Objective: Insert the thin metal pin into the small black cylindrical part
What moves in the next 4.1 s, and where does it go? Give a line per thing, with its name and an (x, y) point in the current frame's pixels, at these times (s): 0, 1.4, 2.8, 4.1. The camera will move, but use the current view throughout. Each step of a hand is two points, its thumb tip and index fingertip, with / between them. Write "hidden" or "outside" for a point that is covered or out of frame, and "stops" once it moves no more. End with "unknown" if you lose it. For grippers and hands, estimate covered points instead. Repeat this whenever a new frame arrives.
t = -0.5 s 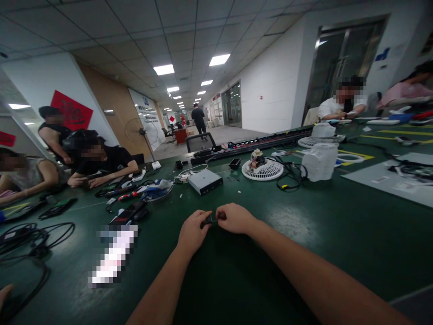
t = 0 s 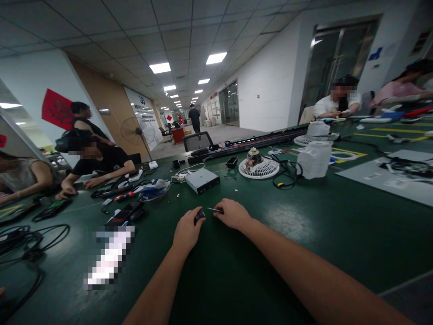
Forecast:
left hand: (203, 217)/(202, 208) (207, 223)/(203, 226) (203, 219)/(199, 225) (199, 222)/(196, 223)
right hand: (215, 213)/(215, 211) (204, 222)/(207, 219) (218, 215)/(214, 212) (218, 212)/(218, 211)

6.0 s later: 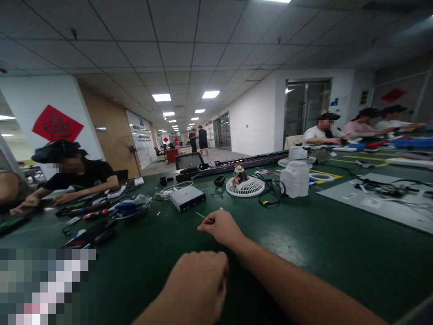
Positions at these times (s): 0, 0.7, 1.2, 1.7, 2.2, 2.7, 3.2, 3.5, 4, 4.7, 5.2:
black cylindrical part: hidden (183, 246) (182, 248) (180, 248) (186, 249) (184, 248) (175, 243) (174, 242) (184, 243) (185, 243) (178, 243)
thin metal pin tool: (201, 215) (188, 228) (191, 235) (193, 239) (196, 242) (197, 242) (197, 231) (187, 237) (191, 226) (192, 233) (193, 226)
left hand: (225, 286)/(227, 280) (190, 249)/(193, 236) (191, 253)/(194, 242) (188, 252)/(190, 238) (190, 253)/(194, 240) (187, 252)/(188, 241) (176, 247)/(180, 236) (177, 246)/(177, 235) (189, 250)/(191, 237) (188, 251)/(191, 236) (184, 249)/(184, 238)
right hand: (199, 229)/(202, 230) (192, 241)/(189, 239) (189, 245)/(194, 244) (197, 242)/(193, 241) (199, 244)/(196, 244) (199, 245)/(196, 247) (199, 235)/(203, 235) (190, 247)/(193, 247) (191, 243)/(191, 241) (189, 240)/(193, 236) (197, 228)/(195, 230)

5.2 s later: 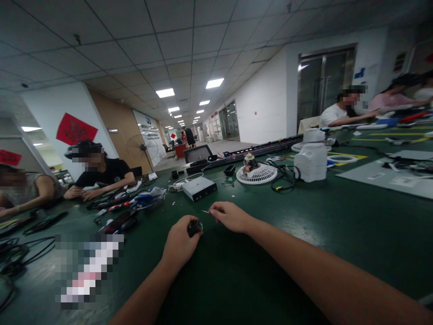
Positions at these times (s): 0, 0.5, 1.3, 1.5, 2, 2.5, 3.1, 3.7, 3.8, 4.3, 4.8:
black cylindrical part: (194, 227) (196, 229) (196, 230) (198, 230) (195, 228) (195, 228) (201, 231) (202, 236) (202, 234) (195, 228) (197, 231)
thin metal pin tool: (206, 212) (207, 227) (208, 226) (209, 226) (213, 216) (205, 214) (210, 209) (211, 209) (212, 208) (208, 214) (208, 227)
left hand: (200, 232)/(200, 223) (201, 233)/(201, 224) (202, 233)/(205, 221) (202, 232)/(205, 221) (198, 230)/(200, 218) (199, 231)/(200, 221) (206, 236)/(208, 223) (207, 240)/(210, 226) (206, 241)/(210, 226) (200, 233)/(201, 222) (203, 235)/(204, 225)
right hand: (211, 213)/(209, 216) (211, 227)/(209, 226) (212, 227)/(209, 229) (213, 226)/(211, 228) (216, 221)/(220, 223) (208, 227)/(205, 225) (208, 230)/(211, 226) (209, 235)/(212, 230) (208, 236)/(212, 229) (212, 219)/(211, 215) (213, 228)/(209, 229)

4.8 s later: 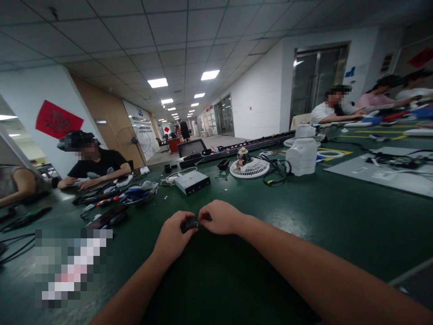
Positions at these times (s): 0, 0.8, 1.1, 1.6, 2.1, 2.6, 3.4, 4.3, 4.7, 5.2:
thin metal pin tool: (200, 220) (196, 215) (205, 197) (209, 193) (207, 193) (204, 197) (200, 218) (204, 218) (208, 213) (199, 209)
small round dark insert: (196, 223) hidden hidden (194, 212) (197, 220) (195, 220) (194, 219) (198, 221) stops
left hand: (195, 228)/(195, 218) (188, 223)/(187, 213) (193, 226)/(194, 214) (196, 220)/(195, 209) (197, 227)/(200, 214) (196, 226)/(196, 217) (192, 225)/(194, 214) (196, 227)/(198, 214) (194, 224)/(195, 212) (193, 227)/(198, 215)
right hand: (204, 221)/(201, 222) (200, 223)/(202, 219) (204, 220)/(201, 214) (197, 212)/(196, 207) (196, 224)/(201, 216) (193, 222)/(200, 218) (206, 218)/(201, 217) (209, 218)/(206, 219) (214, 213)/(213, 213) (201, 221)/(201, 219)

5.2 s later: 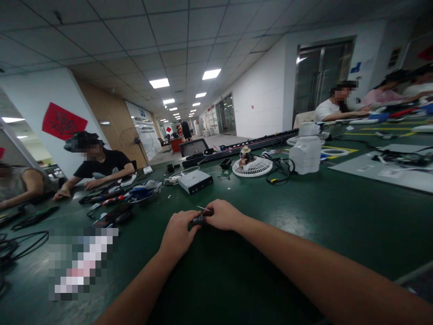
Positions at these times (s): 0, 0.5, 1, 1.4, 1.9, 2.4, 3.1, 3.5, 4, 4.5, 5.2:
thin metal pin tool: (202, 208) (203, 211) (204, 201) (202, 204) (203, 209) (205, 214) (205, 209) (203, 207) (205, 202) (202, 211) (207, 216)
left hand: (197, 225)/(202, 214) (195, 224)/(199, 214) (200, 225)/(201, 214) (199, 225)/(200, 218) (200, 227)/(198, 226) (200, 227)/(196, 229) (200, 226)/(195, 228) (199, 225)/(196, 227) (199, 226)/(196, 228) (193, 221)/(189, 222) (197, 225)/(194, 227)
right hand: (204, 219)/(204, 218) (208, 220)/(209, 220) (202, 219)/(204, 215) (203, 215)/(201, 214) (201, 218)/(202, 218) (203, 223)/(205, 224) (203, 221)/(204, 222) (204, 217)/(205, 220) (204, 218)/(202, 215) (211, 211)/(203, 210) (211, 218)/(207, 219)

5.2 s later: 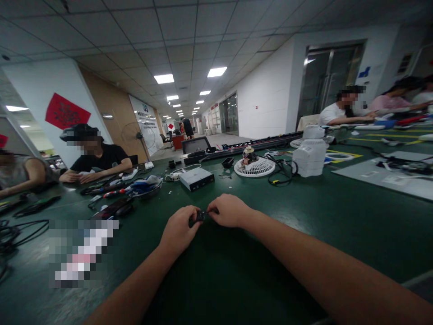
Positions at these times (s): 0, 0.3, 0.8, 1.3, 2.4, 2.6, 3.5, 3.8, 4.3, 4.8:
black cylindrical part: (196, 218) (200, 215) (192, 216) (195, 217) (190, 215) (191, 216) (190, 215) (188, 214) (191, 215) (196, 215)
thin metal pin tool: (207, 213) (210, 213) (204, 216) (206, 202) (205, 200) (204, 210) (214, 207) (220, 207) (205, 192) (203, 196)
left hand: (197, 222)/(194, 223) (198, 219)/(198, 222) (195, 220)/(191, 213) (201, 220)/(202, 211) (194, 220)/(196, 211) (195, 220)/(196, 211) (193, 218)/(193, 209) (190, 218)/(187, 208) (195, 220)/(195, 211) (201, 221)/(200, 210)
right hand: (212, 215)/(207, 216) (215, 218)/(218, 218) (207, 226)/(205, 222) (205, 213)/(201, 211) (212, 206)/(209, 205) (212, 210)/(207, 211) (218, 210)/(221, 211) (222, 221)/(229, 217) (209, 216)/(205, 210) (206, 213)/(204, 211)

